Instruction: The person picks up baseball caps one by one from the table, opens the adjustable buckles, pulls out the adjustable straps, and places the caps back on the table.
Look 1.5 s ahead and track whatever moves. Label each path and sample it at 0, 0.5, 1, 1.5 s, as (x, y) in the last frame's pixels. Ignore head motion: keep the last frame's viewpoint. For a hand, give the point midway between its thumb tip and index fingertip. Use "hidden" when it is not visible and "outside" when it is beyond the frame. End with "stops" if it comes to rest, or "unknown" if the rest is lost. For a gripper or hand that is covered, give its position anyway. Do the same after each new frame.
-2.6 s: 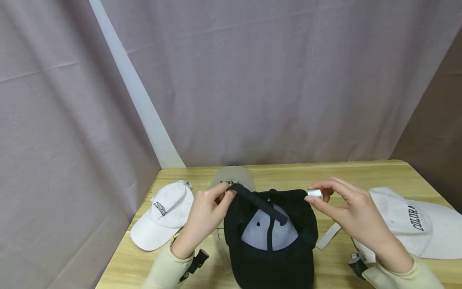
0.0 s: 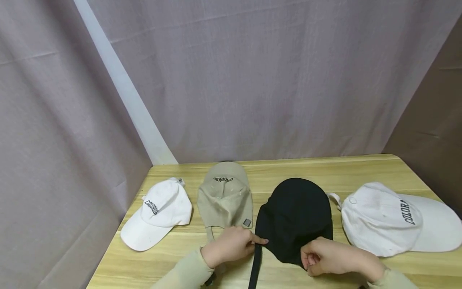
black baseball cap: (295, 220) (295, 208) (295, 206) (295, 205)
left hand: (268, 241) (270, 233) stops
right hand: (314, 268) (313, 250) (312, 247) (311, 245)

